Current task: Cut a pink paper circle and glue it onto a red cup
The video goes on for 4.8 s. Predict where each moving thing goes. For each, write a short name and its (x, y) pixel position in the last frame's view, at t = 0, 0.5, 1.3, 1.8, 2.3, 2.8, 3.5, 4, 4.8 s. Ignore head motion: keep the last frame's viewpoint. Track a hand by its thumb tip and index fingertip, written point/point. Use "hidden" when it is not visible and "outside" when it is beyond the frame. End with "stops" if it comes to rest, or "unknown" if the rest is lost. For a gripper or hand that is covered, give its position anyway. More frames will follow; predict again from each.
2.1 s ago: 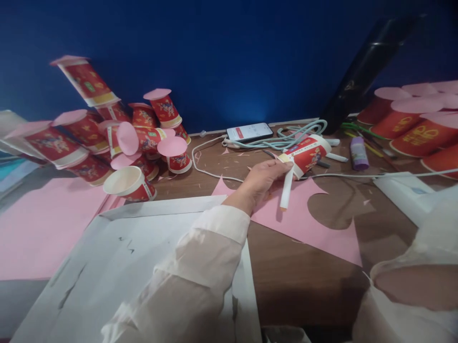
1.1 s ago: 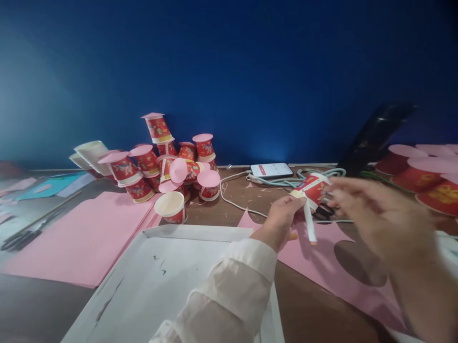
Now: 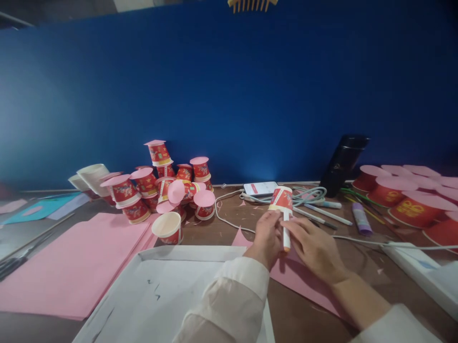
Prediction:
white marker with orange end: (286, 233) (311, 230) (308, 231) (308, 229) (309, 229) (311, 227) stops
right hand: (293, 230)/(281, 222) (298, 226)/(294, 216) (297, 225)/(292, 214) (297, 226)/(293, 216) (297, 225)/(293, 214) (299, 222)/(294, 213) stops

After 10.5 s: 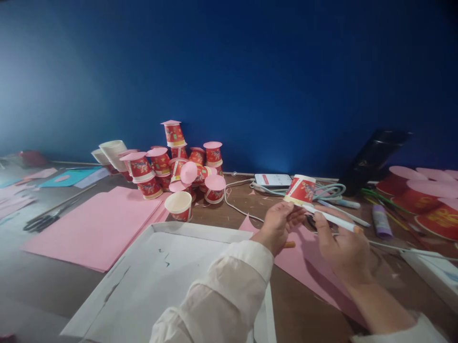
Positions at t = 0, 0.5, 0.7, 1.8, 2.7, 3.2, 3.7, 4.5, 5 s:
red paper cup with yellow rim: (301, 190) (301, 190) (302, 190) (290, 187) (312, 190) (308, 194) (298, 190) stops
white marker with orange end: (334, 219) (335, 219) (334, 219) (345, 217) (344, 217) (341, 221) (336, 221) (327, 220) (330, 219)
left hand: (297, 199)/(294, 204) (298, 198)/(294, 205) (299, 198)/(295, 205) (280, 198)/(282, 198) (299, 200)/(300, 203) (322, 213)/(318, 212) (302, 201)/(298, 206) (306, 202)/(301, 209) (305, 202)/(302, 206)
right hand: (318, 214)/(313, 207) (319, 213)/(313, 207) (318, 213)/(312, 206) (333, 212)/(328, 201) (322, 206)/(326, 207) (315, 210)/(323, 209) unknown

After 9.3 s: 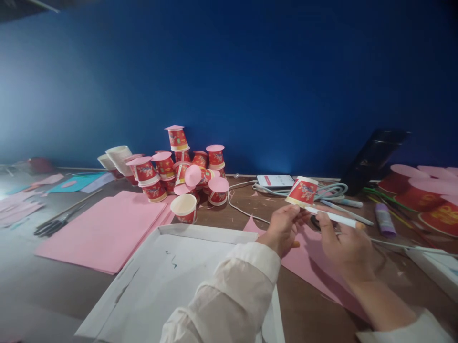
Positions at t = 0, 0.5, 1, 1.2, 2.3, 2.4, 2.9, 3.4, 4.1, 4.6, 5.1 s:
red paper cup with yellow rim: (303, 192) (304, 192) (303, 192) (303, 193) (304, 193) (304, 193) (306, 193) (306, 191) (347, 206) (377, 230) (383, 231)
white marker with orange end: (338, 218) (341, 218) (338, 218) (337, 218) (339, 218) (338, 218) (339, 218) (356, 217) (342, 208) (334, 202) (337, 203)
left hand: (304, 202)/(302, 206) (304, 202)/(302, 207) (301, 204)/(302, 206) (304, 203)/(303, 207) (303, 203)/(303, 206) (305, 203)/(304, 207) (308, 205)/(308, 213) (306, 212)/(312, 223) (318, 227)/(337, 224) (306, 221)/(323, 222) (308, 223)/(327, 222)
right hand: (320, 213)/(314, 207) (322, 212)/(317, 207) (324, 212)/(315, 206) (321, 212)/(312, 206) (323, 212)/(315, 207) (323, 212)/(314, 206) (321, 212)/(314, 207) (337, 204)/(339, 202) (374, 198)/(351, 194) (395, 204)/(347, 203) (396, 204)/(348, 205)

